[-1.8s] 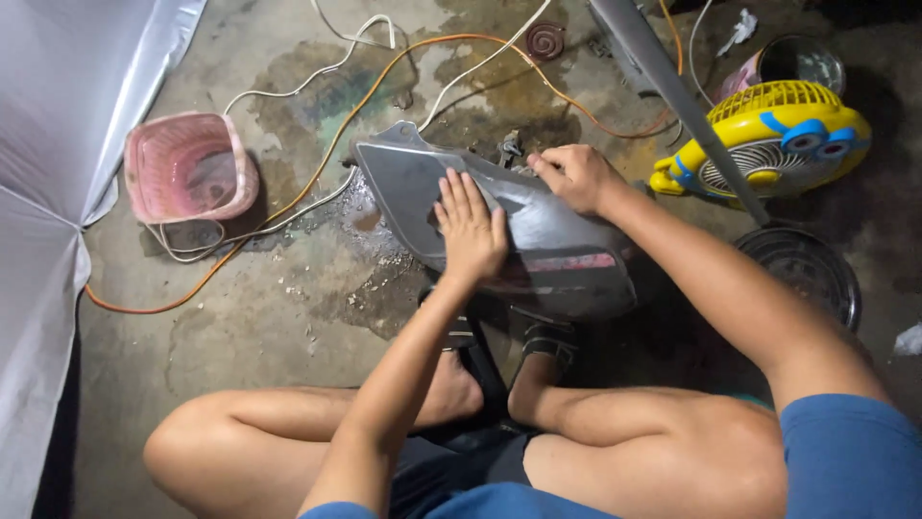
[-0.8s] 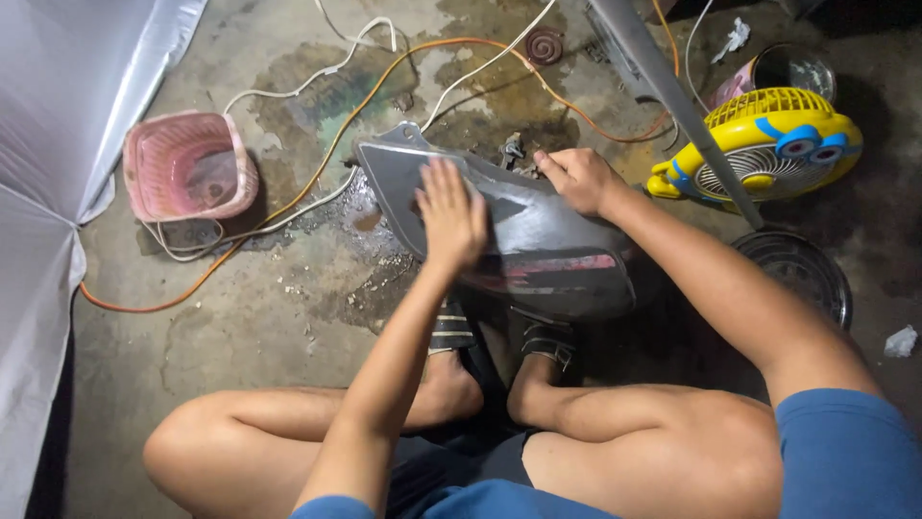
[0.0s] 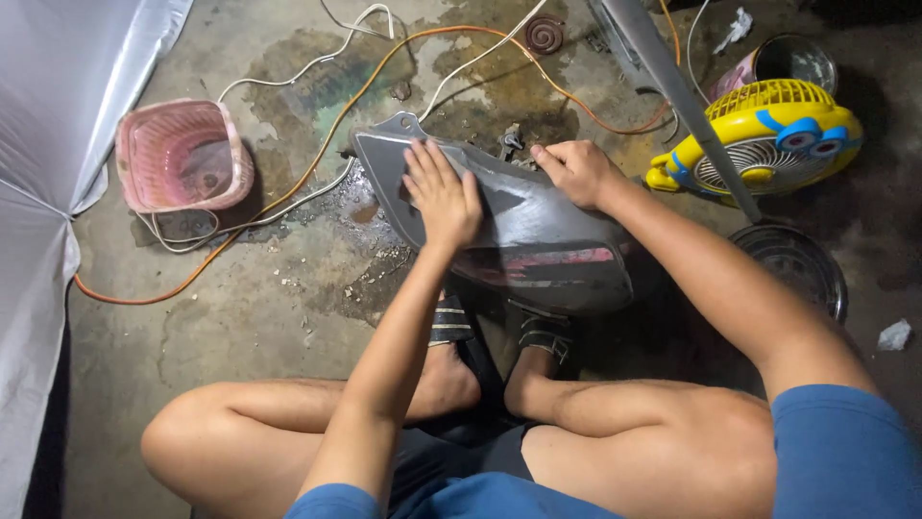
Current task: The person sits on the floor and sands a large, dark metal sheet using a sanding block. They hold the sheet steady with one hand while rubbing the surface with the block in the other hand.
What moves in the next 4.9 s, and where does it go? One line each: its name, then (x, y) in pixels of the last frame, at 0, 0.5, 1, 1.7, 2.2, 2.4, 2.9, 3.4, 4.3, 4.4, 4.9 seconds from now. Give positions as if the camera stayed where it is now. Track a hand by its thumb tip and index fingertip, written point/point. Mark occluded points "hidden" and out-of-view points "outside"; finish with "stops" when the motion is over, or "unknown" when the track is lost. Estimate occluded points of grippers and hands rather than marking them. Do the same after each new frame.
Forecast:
dark sandpaper piece: (431, 180) (460, 210) (428, 181) (459, 199) (429, 177) (459, 199) (453, 189) (437, 181) (438, 184) (448, 190) (440, 186)
left hand: (471, 173)/(431, 142) (500, 218)/(472, 177) (467, 179)/(432, 144) (500, 205)/(477, 163) (468, 179)/(437, 141) (501, 211)/(480, 168) (492, 192)/(460, 152) (477, 184)/(448, 145) (474, 181)/(446, 142) (491, 194)/(457, 153) (499, 193)/(439, 153)

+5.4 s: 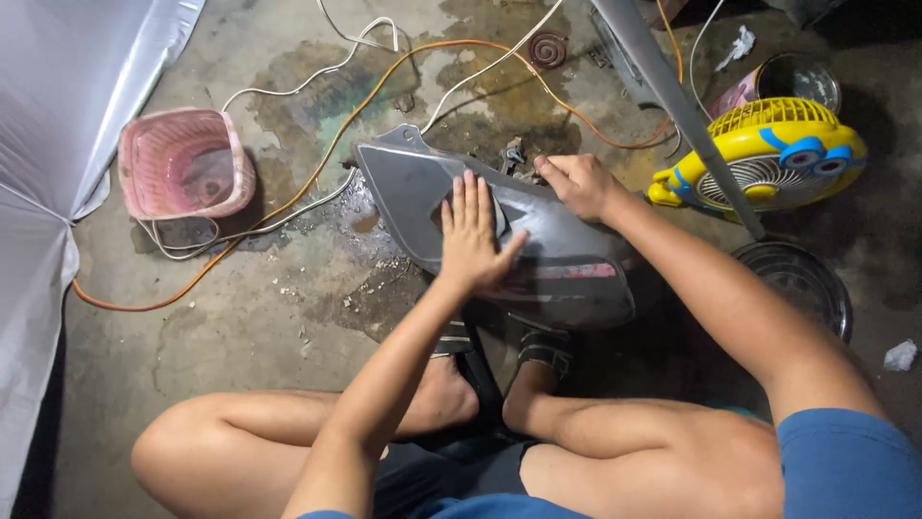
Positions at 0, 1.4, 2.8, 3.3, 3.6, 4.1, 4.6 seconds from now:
dark sandpaper piece: (468, 215) (470, 229) (483, 212) (478, 216) (470, 212) (511, 238) (464, 208)
left hand: (528, 237)/(481, 181) (533, 245)/(476, 194) (545, 243)/(496, 182) (533, 237)/(490, 181) (524, 229)/(479, 178) (573, 281)/(533, 210) (525, 229)/(471, 179)
right hand: (538, 160)/(557, 191) (537, 148)/(538, 177) (540, 150)/(544, 178) (539, 150)/(557, 188) (537, 148)/(558, 186) (536, 151)/(551, 186) (535, 150)/(541, 181)

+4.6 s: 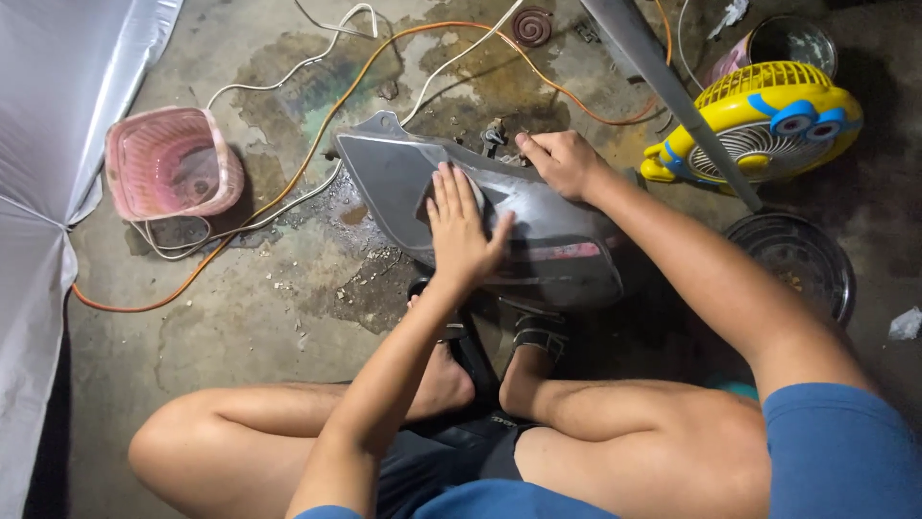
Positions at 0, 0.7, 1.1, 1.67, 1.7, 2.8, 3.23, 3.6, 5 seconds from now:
dark sandpaper piece: (452, 200) (485, 227) (481, 224) (478, 224) (468, 216) (459, 204) (482, 228) (459, 211) (488, 229)
left hand: (515, 219)/(458, 171) (555, 259)/(498, 196) (545, 253)/(494, 194) (543, 256)/(491, 191) (537, 249)/(486, 186) (529, 226)/(468, 174) (547, 262)/(493, 196) (524, 235)/(471, 181) (554, 272)/(508, 205)

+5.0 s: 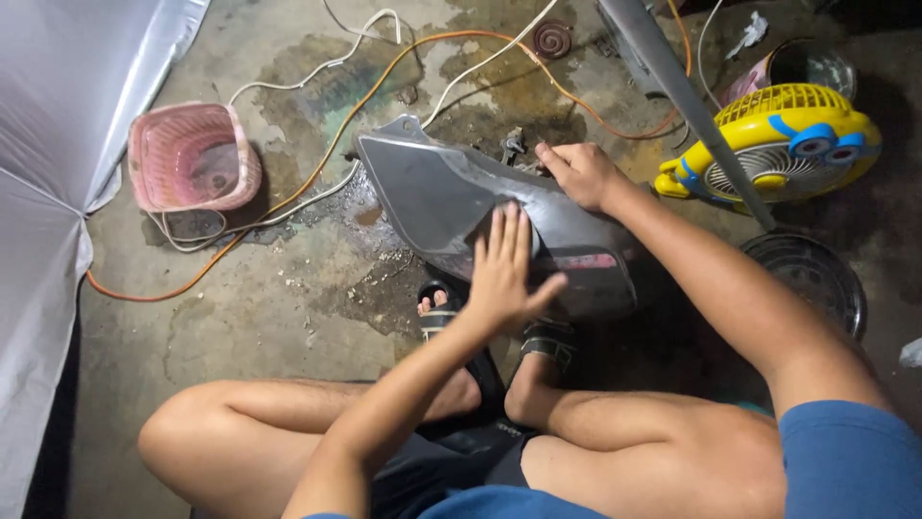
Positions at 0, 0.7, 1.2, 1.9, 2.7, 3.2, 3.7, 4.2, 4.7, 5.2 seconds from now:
dark sandpaper piece: (503, 238) (456, 205) (472, 222) (489, 236) (485, 225) (491, 227) (478, 225) (419, 197) (445, 189) (440, 188)
left hand: (567, 284)/(524, 215) (520, 227)/(466, 175) (540, 248)/(484, 191) (556, 266)/(498, 203) (526, 246)/(506, 209) (502, 222)/(497, 209) (508, 230)/(490, 190) (463, 190)/(420, 159) (491, 184)/(448, 151) (487, 187)/(442, 153)
right hand: (542, 149)/(542, 170) (544, 148)/(544, 171) (547, 142)/(544, 166) (555, 135)/(551, 165) (551, 143)/(549, 170) (560, 150)/(555, 176) (533, 156)/(555, 182) (515, 184)/(548, 191) (513, 151)/(529, 183) (526, 142)/(532, 177)

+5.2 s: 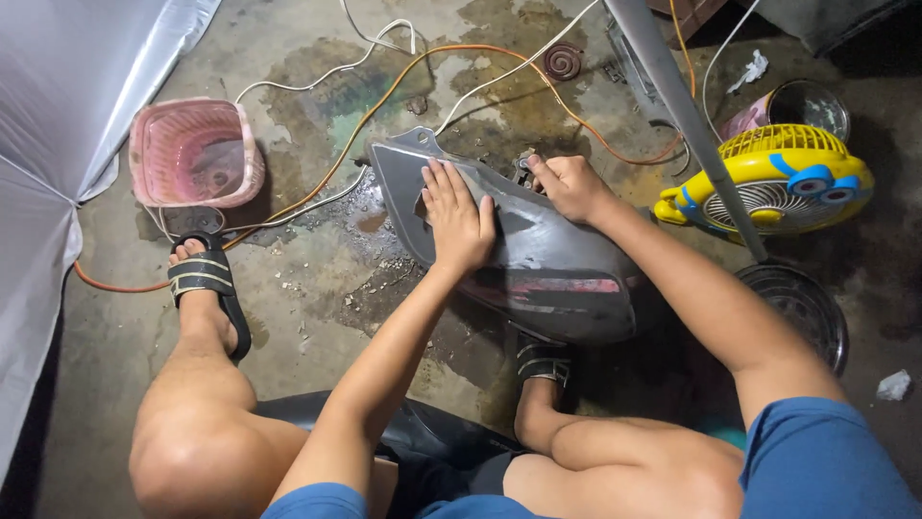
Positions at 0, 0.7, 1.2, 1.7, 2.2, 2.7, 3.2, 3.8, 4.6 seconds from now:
dark sandpaper piece: (445, 199) (450, 197) (487, 228) (460, 201) (454, 200) (499, 223) (455, 197) (489, 225) (503, 218)
left hand: (491, 201)/(449, 165) (489, 200)/(458, 158) (546, 262)/(504, 198) (522, 228)/(477, 168) (520, 216)/(459, 163) (563, 269)/(522, 195) (512, 215)/(465, 162) (551, 265)/(501, 196) (560, 261)/(524, 190)

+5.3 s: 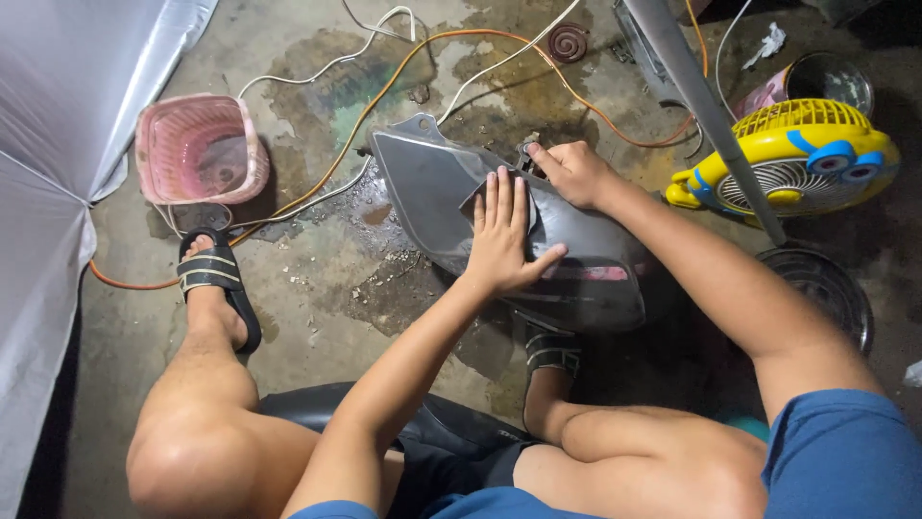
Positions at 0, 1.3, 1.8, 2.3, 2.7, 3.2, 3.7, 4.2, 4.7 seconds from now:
dark sandpaper piece: (498, 206) (448, 184) (491, 214) (486, 200) (464, 183) (479, 209) (506, 228) (491, 206) (484, 197)
left hand: (565, 253)/(520, 179) (515, 210)/(458, 154) (565, 254)/(511, 180) (551, 240)/(505, 171) (532, 211)/(479, 148) (550, 249)/(491, 178) (569, 273)/(522, 198) (558, 248)/(509, 182) (550, 229)/(499, 169)

